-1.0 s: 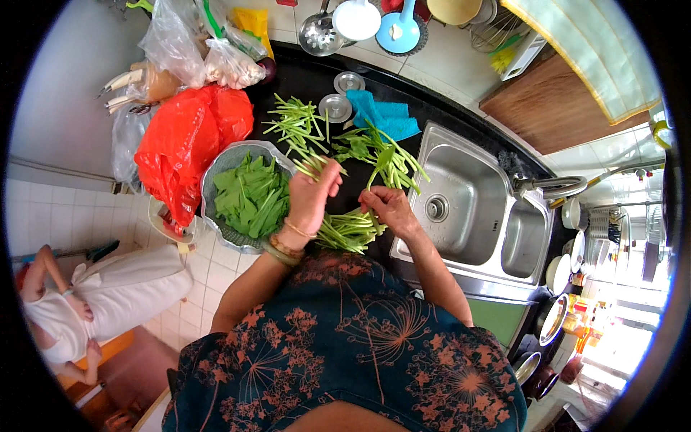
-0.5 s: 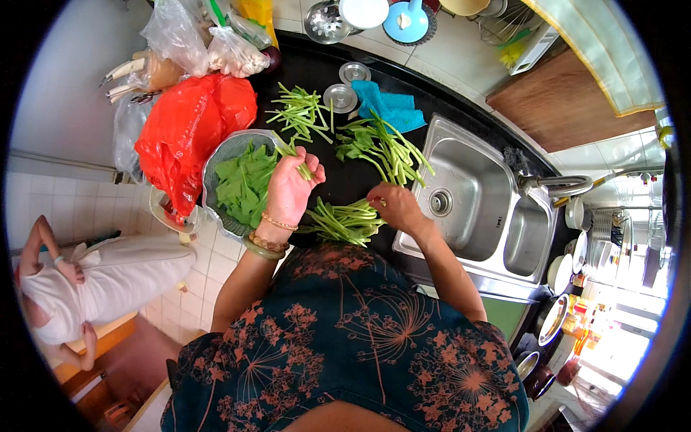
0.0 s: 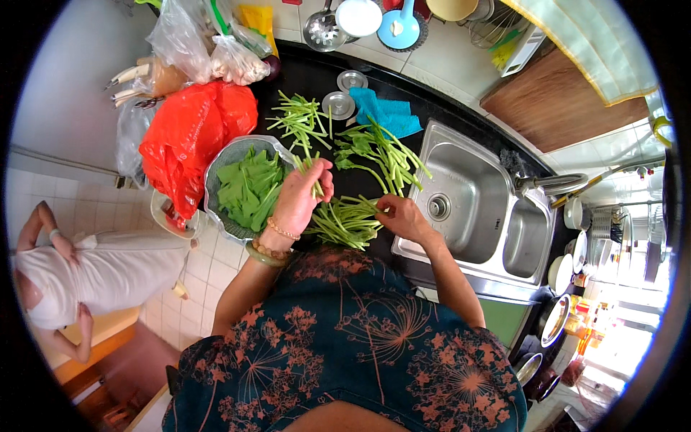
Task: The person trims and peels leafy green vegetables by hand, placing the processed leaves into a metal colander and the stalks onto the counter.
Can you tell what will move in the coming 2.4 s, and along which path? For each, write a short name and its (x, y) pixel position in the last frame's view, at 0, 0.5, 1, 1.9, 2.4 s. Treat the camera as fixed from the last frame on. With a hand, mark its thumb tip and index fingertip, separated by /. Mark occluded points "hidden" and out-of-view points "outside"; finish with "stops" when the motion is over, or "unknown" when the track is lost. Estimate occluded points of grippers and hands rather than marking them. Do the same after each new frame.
small bunch of green stalk pieces: (310, 175) (347, 191) (338, 187) (342, 178) (341, 179)
long leafy green stalk: (373, 173) (367, 177) (373, 181) (355, 167) (371, 174)
left hand: (319, 163)/(328, 170) (373, 198)/(368, 199) (360, 195)/(358, 199) (358, 179)/(369, 183) (362, 188)/(358, 189)
right hand: (380, 215)/(380, 208) (366, 212)/(375, 189) (365, 210)/(367, 210) (376, 200)/(355, 206) (368, 197)/(363, 211)

